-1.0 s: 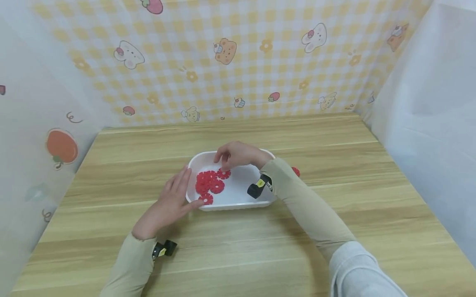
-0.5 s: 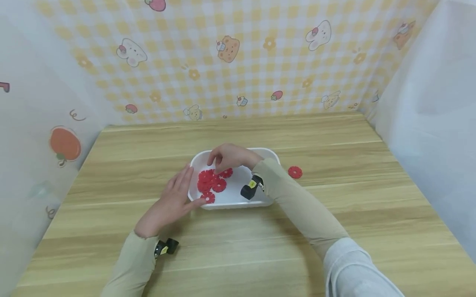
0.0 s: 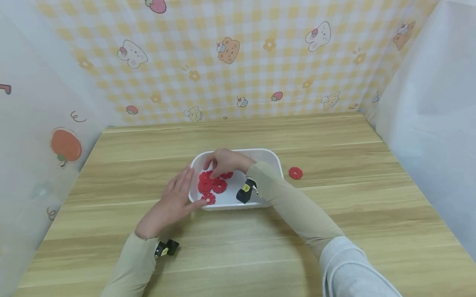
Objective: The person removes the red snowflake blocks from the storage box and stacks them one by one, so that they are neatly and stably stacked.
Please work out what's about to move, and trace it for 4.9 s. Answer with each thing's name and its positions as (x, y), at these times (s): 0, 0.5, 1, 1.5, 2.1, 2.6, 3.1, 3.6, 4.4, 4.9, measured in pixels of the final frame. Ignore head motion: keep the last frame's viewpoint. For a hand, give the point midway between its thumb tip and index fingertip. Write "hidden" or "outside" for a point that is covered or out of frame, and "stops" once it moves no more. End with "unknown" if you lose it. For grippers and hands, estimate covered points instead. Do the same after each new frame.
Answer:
red snowflake block: (206, 177) (206, 177) (206, 178) (206, 178) (206, 177) (207, 175) (212, 170) (217, 167) (230, 159) (240, 157)
right hand: (204, 175) (202, 176) (203, 180) (204, 181) (202, 180) (203, 180) (206, 177) (213, 172) (226, 163) (237, 160)

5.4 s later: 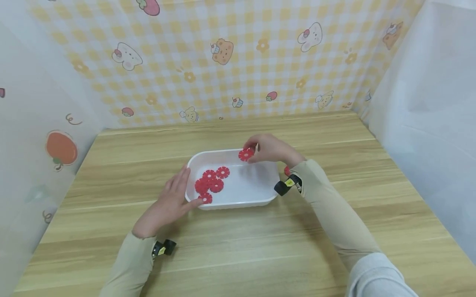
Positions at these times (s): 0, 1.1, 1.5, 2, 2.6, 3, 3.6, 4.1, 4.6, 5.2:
red snowflake block: (246, 154) (275, 155) (284, 157) (290, 164) (292, 168) stops
right hand: (243, 157) (273, 156) (282, 159) (288, 166) (290, 171) (289, 171) (290, 171) (290, 170) (289, 168) (285, 159)

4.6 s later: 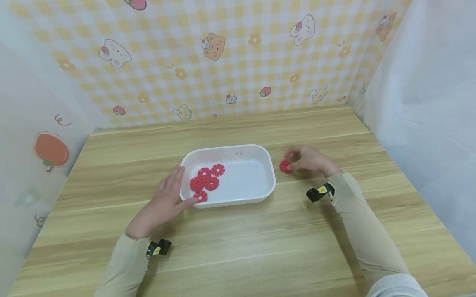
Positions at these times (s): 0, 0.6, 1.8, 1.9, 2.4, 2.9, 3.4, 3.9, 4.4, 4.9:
right hand: (284, 164) (280, 155) (261, 149) (259, 150) (241, 151) (222, 155) (210, 165) (210, 175) (209, 183) (209, 185)

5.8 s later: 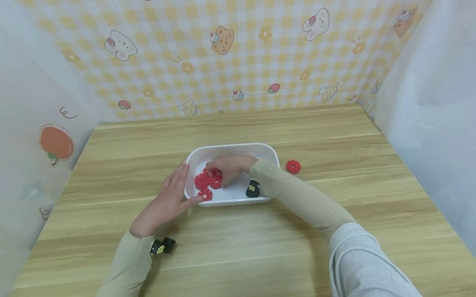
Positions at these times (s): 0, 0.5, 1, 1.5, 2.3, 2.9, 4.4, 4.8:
red snowflake block: (216, 181) (217, 179) (218, 176) (221, 172) (232, 166) (238, 165) (260, 157) (269, 155)
right hand: (212, 185) (216, 181) (216, 179) (219, 174) (228, 170) (236, 167) (257, 159) (267, 156)

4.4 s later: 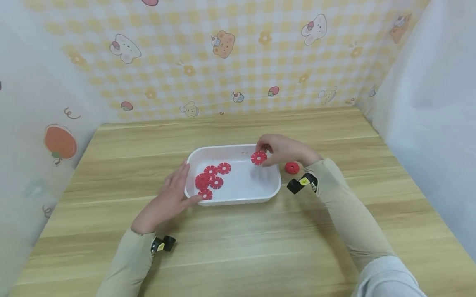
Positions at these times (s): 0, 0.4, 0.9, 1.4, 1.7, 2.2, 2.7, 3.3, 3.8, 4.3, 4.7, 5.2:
red snowflake block: (259, 158) (268, 155) (283, 153) (290, 158) (293, 162) stops
right hand: (256, 160) (266, 157) (282, 155) (290, 161) (293, 165) (292, 168) (291, 169) (291, 168) (292, 163) (290, 158) (287, 154) (279, 151)

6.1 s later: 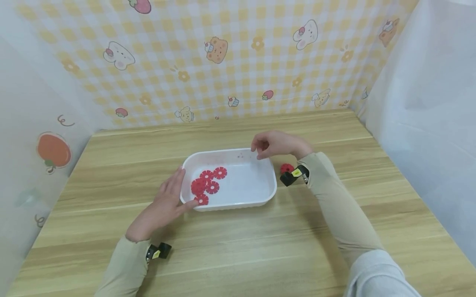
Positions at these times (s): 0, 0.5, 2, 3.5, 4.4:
red snowflake block: (220, 172) (220, 172) (220, 173) (224, 175) (238, 164)
right hand: (253, 155) (236, 163) (218, 175) (222, 178) (235, 167)

